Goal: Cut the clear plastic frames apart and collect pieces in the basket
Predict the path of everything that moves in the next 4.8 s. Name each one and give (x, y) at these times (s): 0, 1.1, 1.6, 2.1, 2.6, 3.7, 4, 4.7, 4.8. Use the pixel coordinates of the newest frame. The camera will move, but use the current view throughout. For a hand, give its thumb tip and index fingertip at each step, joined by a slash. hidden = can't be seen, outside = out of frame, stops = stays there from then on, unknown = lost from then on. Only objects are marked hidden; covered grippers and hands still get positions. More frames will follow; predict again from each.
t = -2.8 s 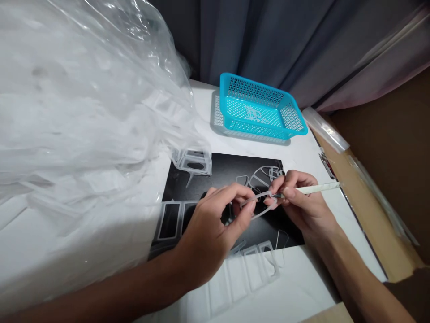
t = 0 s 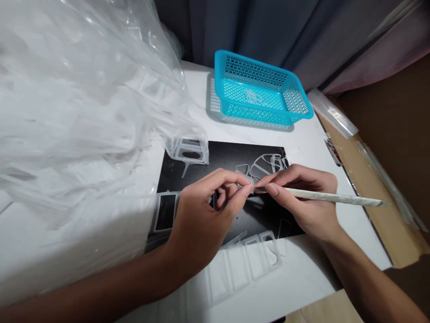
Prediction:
white-handled craft knife: (316, 196) (323, 209) (323, 224) (325, 220) (338, 210) (315, 227) (319, 235) (339, 228) (336, 236)
clear plastic frame: (251, 187) (250, 185) (250, 184) (250, 184) (251, 184) (256, 191) (256, 191) stops
left hand: (246, 187)/(249, 195) (245, 191)/(249, 199) (246, 190)/(249, 198) (246, 188)/(248, 194) (245, 189)/(251, 194) (249, 191)/(254, 198) (249, 193)/(254, 199) (251, 192)/(254, 204) (251, 191)/(254, 202)
right hand: (263, 188)/(271, 194) (261, 193)/(269, 199) (262, 193)/(267, 199) (262, 193)/(267, 197) (280, 174)/(276, 172) (261, 196)/(257, 203) (262, 196)/(257, 205) (265, 188)/(268, 199) (266, 187)/(270, 198)

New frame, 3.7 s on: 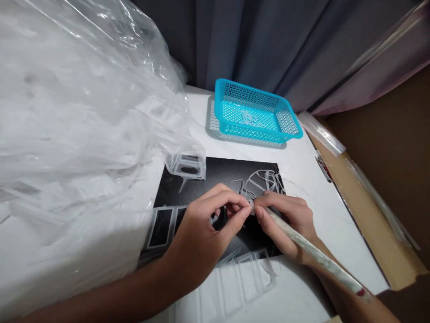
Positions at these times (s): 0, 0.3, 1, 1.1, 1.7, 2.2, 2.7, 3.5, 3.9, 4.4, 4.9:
white-handled craft knife: (306, 245) (310, 253) (328, 246) (325, 254) (318, 198) (351, 189) (276, 226) (324, 213) (337, 223) (339, 238) (334, 237)
clear plastic frame: (251, 207) (252, 208) (257, 208) (255, 208) (259, 200) (245, 205) (243, 213) (251, 201) (257, 201) (251, 207) (252, 209)
left hand: (244, 207)/(249, 215) (244, 209)/(249, 216) (247, 208)/(249, 220) (246, 207)/(249, 219) (242, 208)/(243, 220) (243, 205)/(242, 216) (242, 208)/(239, 221) (231, 194)/(233, 204) (240, 203)/(241, 209) (227, 208)/(236, 219) (231, 208)/(238, 218)
right hand: (256, 212)/(252, 219) (257, 213)/(252, 222) (260, 204)/(263, 216) (261, 204)/(264, 215) (287, 174)/(285, 179) (298, 167)/(292, 181) (241, 214)/(232, 209) (267, 193)/(259, 187) (273, 200)/(269, 188) (268, 208)/(270, 199) (265, 213)/(275, 204)

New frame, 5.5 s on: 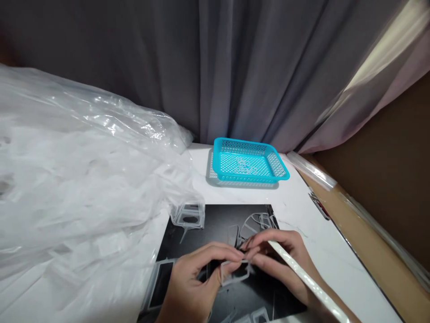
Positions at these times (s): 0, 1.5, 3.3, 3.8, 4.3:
blue plastic basket: (249, 161) (251, 212) (248, 216) stops
white-handled craft knife: (304, 276) (289, 274) (293, 299) (288, 274) (297, 274)
clear plastic frame: (235, 272) (225, 205) hidden hidden hidden
clear plastic frame: hidden hidden (253, 198) (248, 189) (244, 189)
left hand: (234, 258)/(242, 267) (228, 217)/(231, 210) (257, 195)/(247, 198) (252, 185)/(245, 191) (244, 193)/(239, 192)
right hand: (252, 256)/(248, 250) (268, 255)/(261, 241) (269, 274)/(293, 315) (255, 255)/(280, 288) (270, 261)/(286, 288)

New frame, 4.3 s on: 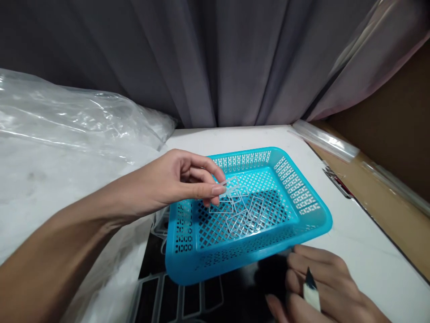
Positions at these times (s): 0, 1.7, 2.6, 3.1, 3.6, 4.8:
white-handled craft knife: (312, 298) hidden (343, 289) (337, 290) (340, 293) (330, 300)
left hand: (228, 194)/(223, 191) (237, 214)/(231, 213) (244, 194)/(240, 197) (242, 194)/(240, 197) (219, 166)/(220, 174) (240, 182)/(232, 190)

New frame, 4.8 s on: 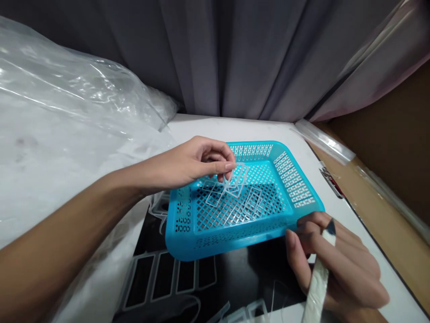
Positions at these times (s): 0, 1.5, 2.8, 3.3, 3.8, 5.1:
white-handled craft knife: (319, 280) (314, 280) (318, 291) (322, 293) (317, 285) (310, 286)
left hand: (243, 168)/(233, 176) (241, 160)/(232, 165) (246, 222)/(255, 210) (255, 204)/(247, 211) (256, 157)/(248, 166) (238, 183)/(229, 182)
right hand: (290, 228)/(301, 265) (286, 229)/(294, 259) (286, 236)/(301, 273) (290, 236)/(307, 276) (288, 232)/(298, 266) (282, 228)/(292, 258)

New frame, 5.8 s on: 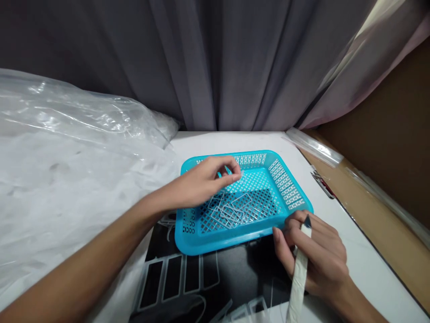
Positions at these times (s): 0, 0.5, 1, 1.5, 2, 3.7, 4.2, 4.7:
blue plastic basket: (243, 202) (243, 202) (243, 202) (243, 202) (243, 202) (252, 173) stops
white-handled craft knife: (299, 274) (299, 273) (298, 272) (338, 280) (389, 288) (276, 213) (282, 209) (288, 206)
clear plastic frame: (236, 175) (241, 169) (243, 181) (278, 210) (292, 223) hidden hidden hidden
left hand: (241, 176)/(238, 181) (241, 157)/(228, 163) (240, 160)/(234, 171) (276, 187)/(271, 200) (292, 210)/(291, 218) unknown
right hand: (275, 227)/(285, 254) (275, 229)/(285, 255) (275, 230)/(284, 255) (280, 234)/(272, 243) (311, 232)/(291, 247) (264, 198)/(264, 192) unknown

